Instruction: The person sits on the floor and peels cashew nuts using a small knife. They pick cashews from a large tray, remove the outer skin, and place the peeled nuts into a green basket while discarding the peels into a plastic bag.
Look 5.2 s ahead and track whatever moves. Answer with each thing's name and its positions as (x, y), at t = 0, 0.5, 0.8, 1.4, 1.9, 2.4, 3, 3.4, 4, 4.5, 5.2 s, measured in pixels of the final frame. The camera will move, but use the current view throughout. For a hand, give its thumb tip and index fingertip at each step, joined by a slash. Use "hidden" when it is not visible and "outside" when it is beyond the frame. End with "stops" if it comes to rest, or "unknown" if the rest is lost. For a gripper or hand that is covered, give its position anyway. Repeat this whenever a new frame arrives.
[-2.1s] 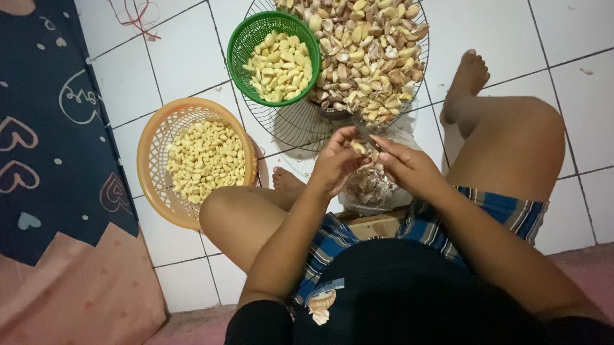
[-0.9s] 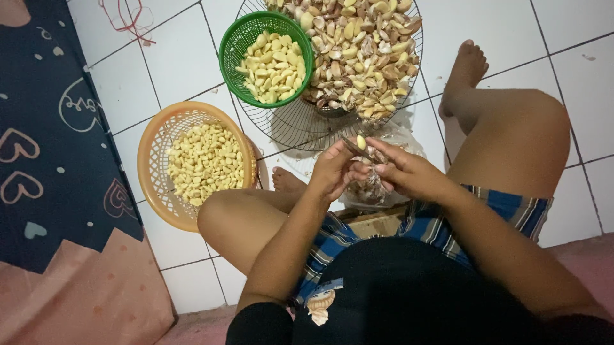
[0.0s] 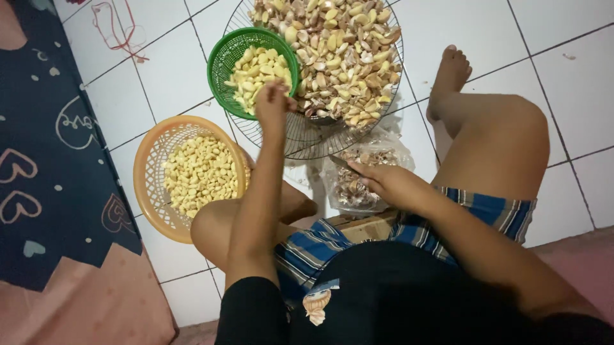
small knife: (346, 165) (356, 170) (355, 163) (341, 156) (342, 155) (363, 146) (351, 147) (340, 158) (341, 182) (371, 138) (353, 155)
pale yellow clove: hidden hidden (320, 112) (334, 158) (334, 158) (341, 154) (336, 148) (318, 134) hidden hidden hidden
left hand: (281, 86)/(284, 85) (338, 111)/(331, 106) (324, 114)/(321, 108) (339, 161)/(339, 157) (340, 159)/(333, 158) (342, 162)/(332, 154) (336, 155)/(335, 145) (313, 140)/(314, 142) (275, 96)/(278, 92) (321, 119)/(320, 114) (335, 132)/(334, 124)
right hand: (363, 183)/(349, 165) (368, 184)/(361, 155) (365, 181)/(357, 152) (352, 171)/(343, 144) (354, 168)/(343, 145) (374, 151)/(365, 131) (365, 162)/(351, 142) (354, 170)/(343, 153) (366, 197)/(351, 183) (383, 159)/(378, 130) (365, 172)/(362, 134)

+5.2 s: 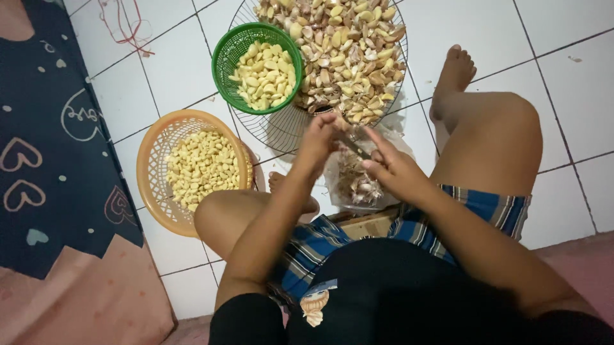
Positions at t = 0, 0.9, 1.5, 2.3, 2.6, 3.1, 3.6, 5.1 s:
small knife: (355, 148) (344, 144) (355, 135) (343, 147) (346, 145) (353, 146) (348, 146) (352, 183)
pale yellow clove: (339, 121) (346, 151) (352, 147) (333, 150) (337, 147) (340, 141) (338, 134) hidden
left hand: (338, 125)/(338, 117) (345, 152)/(339, 146) (355, 149)/(345, 140) (343, 149)/(341, 137) (346, 149)/(339, 144) (341, 146)/(337, 135) (328, 134)/(336, 140) (308, 113)/(303, 115)
right hand: (367, 165)/(365, 127) (355, 160)/(351, 143) (367, 151)/(357, 138) (355, 163)/(345, 138) (357, 159)/(349, 137) (360, 159)/(352, 135) (365, 162)/(351, 143) (375, 195)/(356, 183)

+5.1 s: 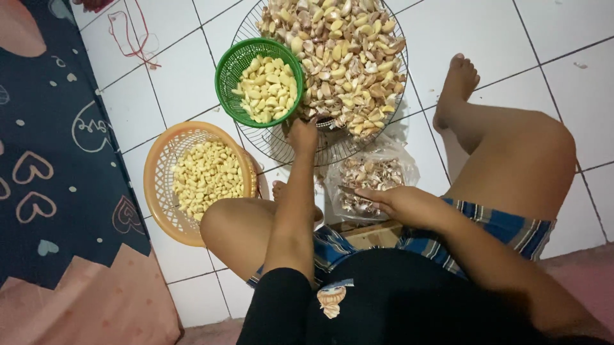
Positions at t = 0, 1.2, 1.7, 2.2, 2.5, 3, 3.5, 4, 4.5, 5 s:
small knife: (353, 193) (350, 199) (349, 197) (349, 198) (347, 197) (346, 197) (348, 199) (347, 199) stops
left hand: (310, 121)/(305, 123) (310, 131)/(319, 119) (331, 124)/(326, 119) (320, 123)/(312, 118) (317, 123)/(312, 120) (282, 85)/(279, 74) (324, 118)/(316, 118) (319, 124)/(314, 125) (295, 118)/(293, 118) (334, 138)/(322, 136)
right hand: (376, 205)/(357, 192) (374, 211)/(356, 201) (374, 211)/(355, 201) (377, 212)/(357, 204) (377, 211)/(355, 202) (380, 208)/(350, 197) (377, 212)/(357, 203) (374, 211)/(356, 201) (369, 213)/(351, 205) (373, 213)/(356, 205)

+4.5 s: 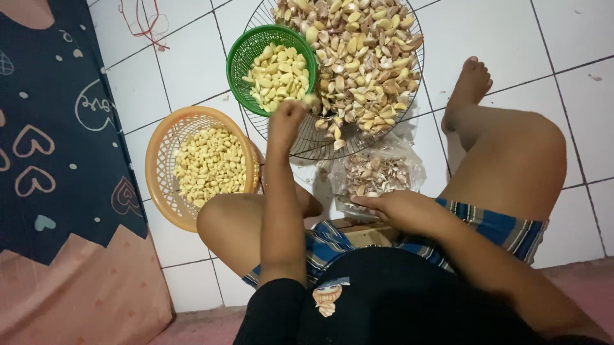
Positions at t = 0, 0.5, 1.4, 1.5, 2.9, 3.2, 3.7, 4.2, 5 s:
small knife: (347, 198) (350, 199) (359, 200) (359, 199) (359, 134) (365, 129) (363, 134) (360, 133) (366, 129)
left hand: (307, 111)/(305, 112) (344, 135)/(331, 132) (321, 125)/(319, 124) (323, 126)/(316, 122) (352, 142)/(347, 132) (356, 141)/(353, 129) (360, 139)/(353, 134) (360, 142)/(356, 138) (346, 158)/(355, 142)
right hand: (376, 213)/(357, 204) (380, 214)/(362, 204) (378, 212)/(370, 201) (378, 209)/(370, 197) (369, 154)/(362, 130) (375, 149)/(369, 128) (372, 153)/(366, 130) (371, 152)/(364, 130) (377, 149)/(370, 128)

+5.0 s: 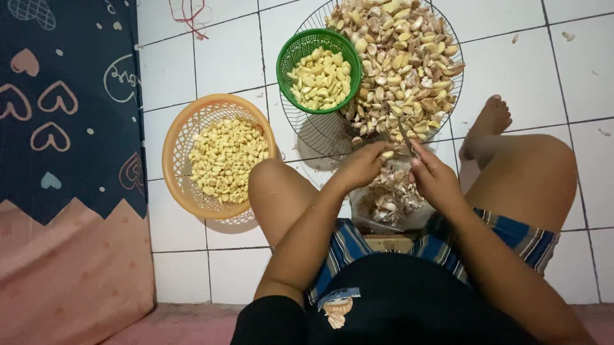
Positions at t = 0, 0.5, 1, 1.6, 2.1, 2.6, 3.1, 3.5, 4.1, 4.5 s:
small knife: (407, 140) (384, 169) (380, 187) (377, 190) (377, 193) (377, 192) (375, 196) (389, 190) (382, 139) (379, 142)
left hand: (385, 164)/(395, 151) (336, 112)/(328, 102) (382, 155)/(381, 142) (386, 166)/(384, 151) (387, 168)/(386, 155) (387, 169)/(385, 156) (340, 126)/(340, 127) (358, 146)/(353, 141) (380, 142)/(374, 129) (379, 148)/(368, 141)
right hand: (415, 161)/(411, 140) (398, 183)/(390, 170) (390, 197)/(385, 187) (387, 204)/(381, 192) (387, 205)/(383, 192) (387, 208)/(382, 193) (392, 216)/(380, 196) (398, 207)/(396, 189) (397, 158)/(387, 122) (394, 158)/(383, 130)

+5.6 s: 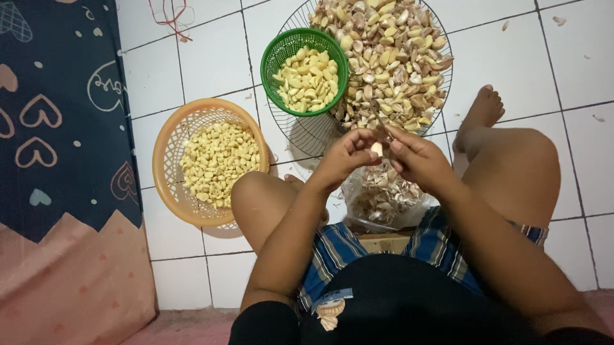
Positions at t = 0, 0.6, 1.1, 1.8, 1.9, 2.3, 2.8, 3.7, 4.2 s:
small knife: (386, 135) (366, 133) (377, 122) (372, 132) (365, 135) (382, 136) (378, 136) (383, 120) (384, 124)
pinkish-skinned clove: (377, 149) (360, 138) (374, 137) (371, 141) (365, 144) (368, 134) (372, 141) (378, 134) (364, 126)
left hand: (377, 154)/(377, 134) (368, 143)/(360, 123) (375, 138)/(370, 121) (374, 144)/(371, 130) (370, 145)/(366, 132) (372, 147)/(366, 130) (377, 152)/(366, 129) (375, 140)/(373, 120) (360, 133)/(360, 115)
right hand: (396, 143)/(385, 126) (379, 150)/(371, 123) (388, 144)/(385, 122) (387, 149)/(379, 129) (379, 151)/(370, 134) (384, 157)/(383, 119) (392, 149)/(378, 132) (399, 135)/(387, 123) (398, 136)/(387, 123)

